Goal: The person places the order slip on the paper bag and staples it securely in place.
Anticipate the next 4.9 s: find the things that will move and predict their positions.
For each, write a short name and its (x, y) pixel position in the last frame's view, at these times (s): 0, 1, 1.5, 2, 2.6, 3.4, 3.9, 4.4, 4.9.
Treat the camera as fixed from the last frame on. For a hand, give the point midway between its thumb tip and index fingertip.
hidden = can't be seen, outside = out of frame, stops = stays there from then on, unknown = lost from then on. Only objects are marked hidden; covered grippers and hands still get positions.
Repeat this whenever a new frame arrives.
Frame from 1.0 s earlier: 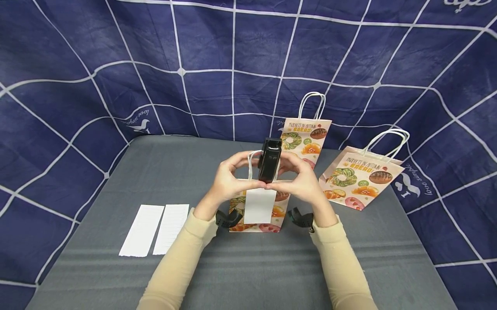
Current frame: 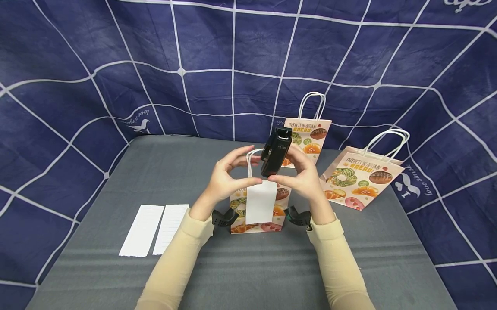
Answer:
black stapler: (276, 152) (306, 156) (310, 165) (302, 171) (292, 182) (283, 197) (283, 200) stops
bread-print paper bag with stapled slip: (260, 206) (259, 204) (255, 201) (248, 188) (243, 170) (238, 157) (239, 152) stops
left hand: (253, 166) (232, 192) (226, 186) (219, 174) (215, 156) (212, 143) (214, 137) (213, 134) (212, 133)
right hand: (271, 163) (297, 169) (307, 174) (310, 177) (298, 187) (289, 200) (287, 202) stops

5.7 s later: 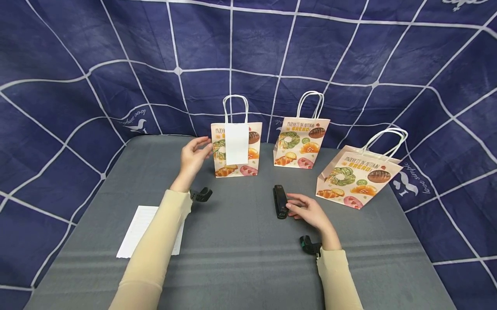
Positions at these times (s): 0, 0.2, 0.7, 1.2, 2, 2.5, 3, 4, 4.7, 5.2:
white order slip: (178, 239) (178, 239) (178, 239) (178, 239) (178, 239) (178, 239) (178, 239) (165, 233) stops
left hand: (205, 141) (203, 145) (190, 162) (176, 187) (164, 209) (163, 214) (163, 215) (164, 215) (164, 216) (164, 211)
right hand: (286, 202) (290, 201) (302, 198) (320, 195) (358, 194) (377, 195) (380, 190) (381, 177) stops

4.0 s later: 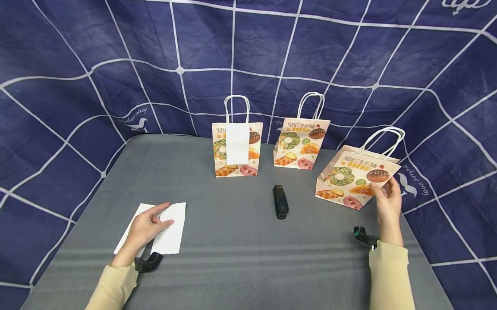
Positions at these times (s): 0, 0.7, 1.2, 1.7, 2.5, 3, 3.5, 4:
bread-print paper bag: (356, 177) (355, 177) (355, 177) (351, 175) (339, 169) (326, 164) (311, 165) (296, 165)
white order slip: (169, 228) (169, 230) (171, 230) (174, 230) (197, 214) (207, 210) (226, 208) (244, 208)
left hand: (164, 214) (164, 215) (164, 210) (166, 204) (178, 194) (187, 186) (201, 182) (219, 183)
right hand: (380, 178) (380, 181) (382, 178) (378, 174) (365, 167) (352, 161) (337, 160) (321, 160)

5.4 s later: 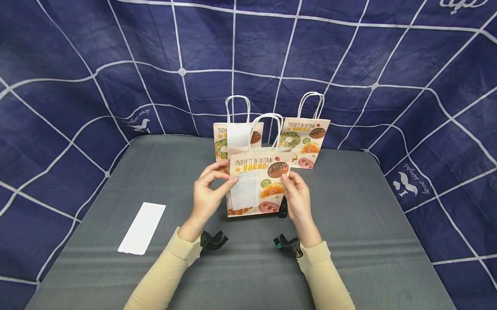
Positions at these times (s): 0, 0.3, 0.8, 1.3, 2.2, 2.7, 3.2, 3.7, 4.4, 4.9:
bread-print paper bag: (259, 183) (255, 189) (249, 195) (247, 198) (248, 202) stops
white order slip: (245, 190) (243, 192) (239, 195) (239, 196) (246, 198) stops
left hand: (229, 180) (228, 180) (224, 180) (218, 175) (231, 183) (232, 185) stops
right hand: (281, 175) (276, 181) (269, 188) (267, 191) (271, 188) (265, 184) (263, 184) (263, 185) (262, 186) (274, 181)

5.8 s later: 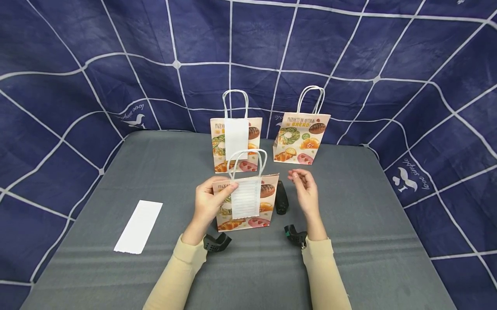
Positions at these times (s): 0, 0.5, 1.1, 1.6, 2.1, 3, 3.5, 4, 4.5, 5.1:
black stapler: (281, 198) (281, 198) (281, 197) (281, 196) (282, 194) (286, 189) (292, 185) (294, 182) (300, 172) (281, 177)
right hand: (293, 173) (284, 179) (277, 185) (275, 187) (276, 185) (284, 179) (290, 176) (290, 173) (296, 162) (272, 165)

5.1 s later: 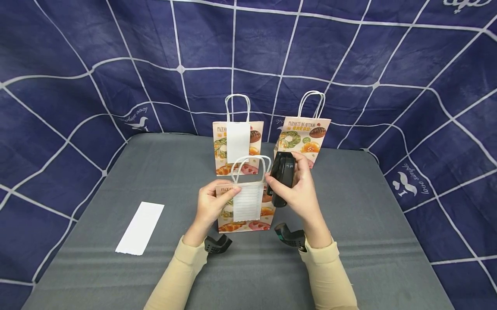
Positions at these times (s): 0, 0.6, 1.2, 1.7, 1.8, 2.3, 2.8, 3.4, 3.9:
black stapler: (282, 177) (263, 173) (255, 172) (253, 174) (253, 174) (254, 172) (255, 172) (254, 173) (252, 175)
left hand: (233, 188) (232, 189) (233, 190) (233, 190) (234, 190) (234, 191) (235, 190) (239, 194) (240, 196)
right hand: (273, 167) (254, 163) (245, 163) (246, 163) (245, 163) (246, 163) (247, 162) (246, 164) (242, 167)

